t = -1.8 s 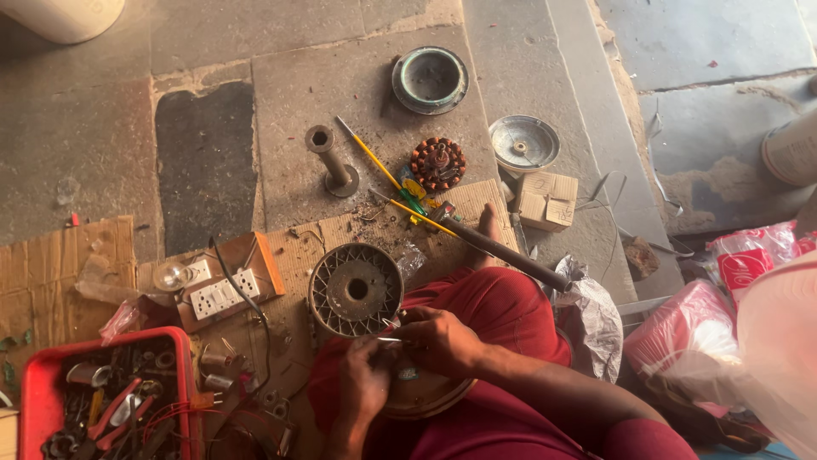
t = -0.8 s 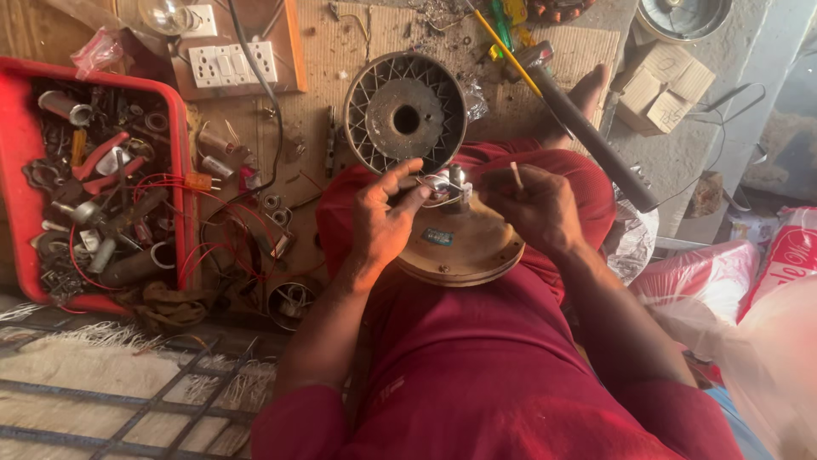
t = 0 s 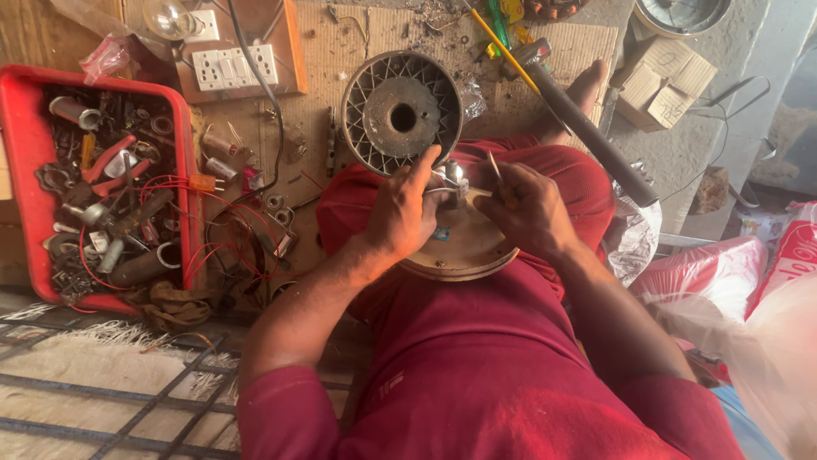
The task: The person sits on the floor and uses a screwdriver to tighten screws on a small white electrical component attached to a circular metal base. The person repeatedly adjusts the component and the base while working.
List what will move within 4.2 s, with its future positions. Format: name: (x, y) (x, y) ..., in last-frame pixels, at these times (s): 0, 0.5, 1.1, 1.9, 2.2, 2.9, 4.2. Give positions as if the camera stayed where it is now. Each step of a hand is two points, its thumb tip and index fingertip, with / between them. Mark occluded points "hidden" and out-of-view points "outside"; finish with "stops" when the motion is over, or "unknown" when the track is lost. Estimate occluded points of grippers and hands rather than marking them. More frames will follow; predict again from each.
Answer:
tan round fan motor housing with white connector: (457, 230) (455, 230) (455, 231) (454, 234) (453, 234) (454, 235) (442, 241)
small yellow-handled screwdriver: (497, 172) (501, 208) (498, 198) (497, 202) (497, 200) (499, 196) (474, 190)
left hand: (440, 195)/(435, 144) (447, 189)/(441, 160) (447, 191)/(440, 172) (444, 192)/(441, 176) stops
right hand: (483, 204)/(486, 174) (503, 220)/(502, 201) (505, 203)/(496, 188) (505, 214)/(502, 196) (506, 208)/(500, 195) (505, 208)/(489, 192) (440, 202)/(444, 189)

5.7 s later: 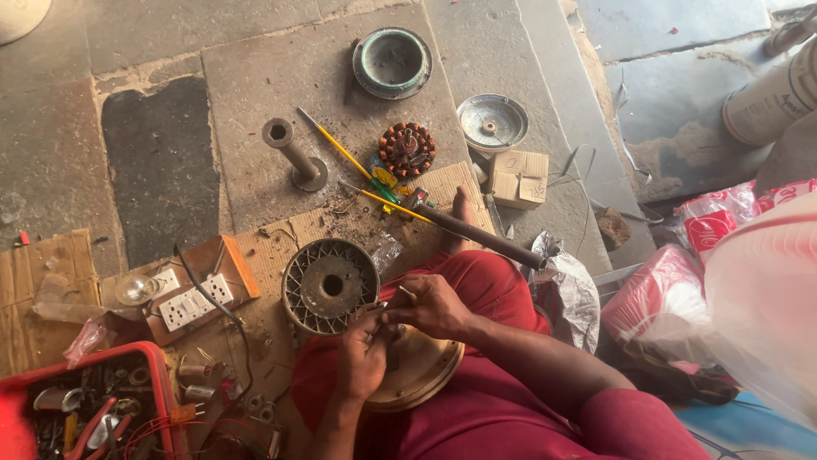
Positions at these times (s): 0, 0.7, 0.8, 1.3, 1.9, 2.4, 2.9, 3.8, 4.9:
small yellow-handled screwdriver: (410, 294) (414, 289) (414, 289) (416, 290) (411, 293) (427, 280) (424, 278) (420, 277) (444, 297)
left hand: (393, 324)/(400, 323) (391, 322)/(399, 322) (389, 321)/(399, 322) (400, 311)/(403, 310) (402, 311)/(402, 310) (399, 312)/(399, 305) (401, 317)/(402, 312) (397, 334)/(401, 327) (404, 353)/(402, 342)
right hand: (387, 319)/(397, 313) (388, 317)/(409, 310) (387, 316)/(413, 308) (402, 306)/(403, 296) (406, 304)/(404, 293) (412, 301)/(407, 301) (409, 307)/(407, 308) (409, 308)/(400, 296) (458, 311)/(447, 292)

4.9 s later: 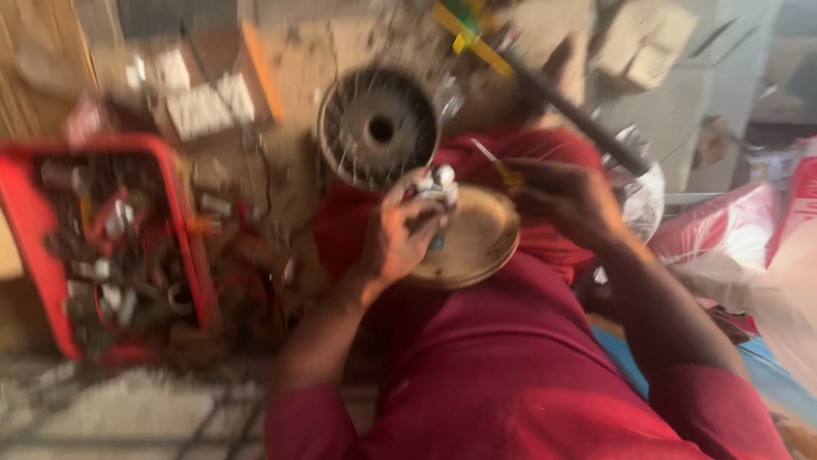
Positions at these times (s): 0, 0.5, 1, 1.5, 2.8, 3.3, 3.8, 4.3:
small yellow-handled screwdriver: (507, 174) (498, 210) (498, 208) (496, 206) (496, 208) (496, 209) (494, 210) (503, 210)
left hand: (442, 225)/(442, 212) (438, 207)/(433, 205) (445, 210)/(439, 208) stops
right hand: (519, 195)/(511, 169) (512, 224)/(505, 206) (508, 219)/(503, 203) (513, 209)/(514, 212) (506, 210)/(505, 202) (498, 216)/(499, 207) (497, 217)/(499, 203) (496, 221)/(500, 199)

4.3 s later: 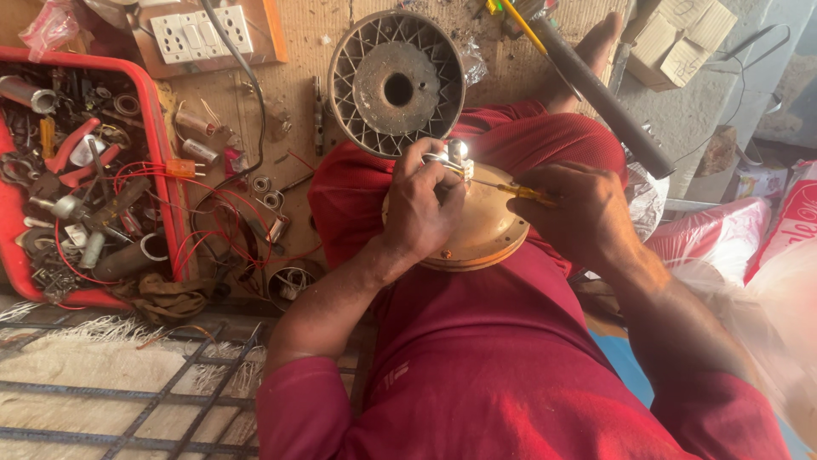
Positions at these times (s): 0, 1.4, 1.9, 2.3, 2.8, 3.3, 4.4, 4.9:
right hand: (514, 204)/(521, 181) (520, 200)/(520, 178) (517, 195)/(521, 184) (518, 199)/(520, 181) (523, 198)/(522, 184) (526, 209)/(524, 188) (520, 203)/(518, 187) (511, 192)/(523, 198)

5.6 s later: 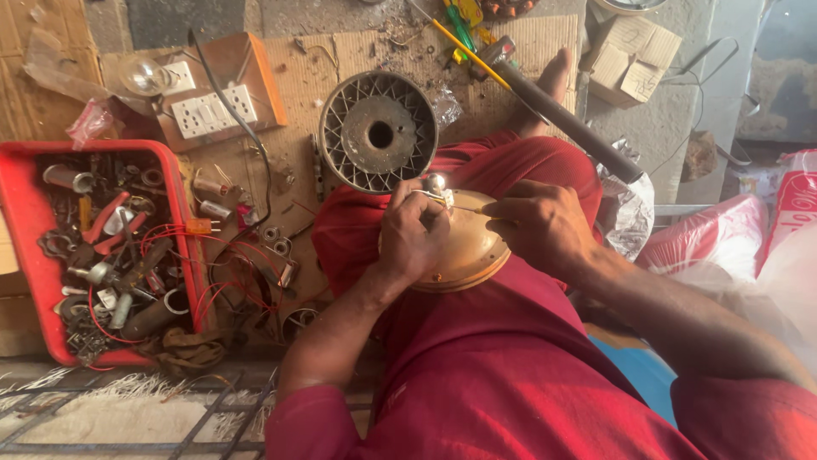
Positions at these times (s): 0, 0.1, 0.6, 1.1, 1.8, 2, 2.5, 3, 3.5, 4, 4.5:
tan round fan motor housing with white connector: (454, 239) (453, 240) (455, 240) (435, 242) (442, 220) (401, 161) (402, 135) (407, 137) (406, 134) (405, 134) (401, 139)
small yellow-handled screwdriver: (492, 216) (486, 214) (498, 204) (508, 190) (528, 165) (485, 124) (491, 88) (489, 98) (492, 97) (491, 101) (493, 105)
left hand: (443, 209)/(436, 214) (443, 210)/(436, 214) (442, 210)/(437, 214) (353, 229)/(351, 235) (362, 234)/(359, 222) (346, 184)/(333, 170) (385, 120)/(353, 63) (414, 140)/(380, 133) (290, 184)/(281, 171) (331, 168)/(306, 143) (380, 126)/(364, 91)
right hand: (496, 228)/(487, 215) (489, 223)/(484, 216) (492, 216)/(499, 201) (499, 205)/(509, 224) (518, 188)/(517, 208) (473, 144)/(466, 134) (473, 104)/(474, 77) (469, 108)/(468, 81) (469, 105)/(465, 84) (468, 105)/(465, 111) (471, 107)/(469, 125)

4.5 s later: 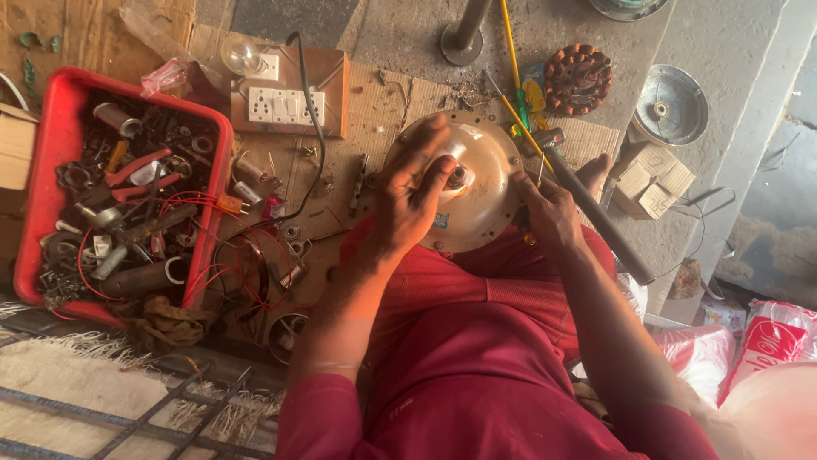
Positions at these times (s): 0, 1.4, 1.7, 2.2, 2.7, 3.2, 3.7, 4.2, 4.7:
tan round fan motor housing with white connector: (456, 183) (456, 190) (452, 193) (455, 197) (465, 213) (551, 108) outside outside outside
small yellow-handled screwdriver: (539, 179) (509, 119) (497, 133) (484, 172) (472, 207) (553, 94) outside outside (520, 177)
dark round ribbed metal stand: hidden hidden hidden hidden hidden (430, 194) (440, 177) (438, 178) (442, 169)
left hand: (451, 166)/(448, 133) (433, 169)/(434, 155) (374, 185)/(373, 174) (383, 202)/(382, 186) (378, 178)/(386, 185) (409, 151)/(387, 149) (436, 155)/(415, 158) (439, 158)/(419, 161) (442, 124)/(410, 114)
right hand: (521, 174)/(510, 189) (472, 151)/(481, 138) (498, 176)/(498, 157) (426, 189)/(455, 191) (477, 229)/(458, 220) (617, 168)/(599, 167) outside outside (515, 187)/(521, 177)

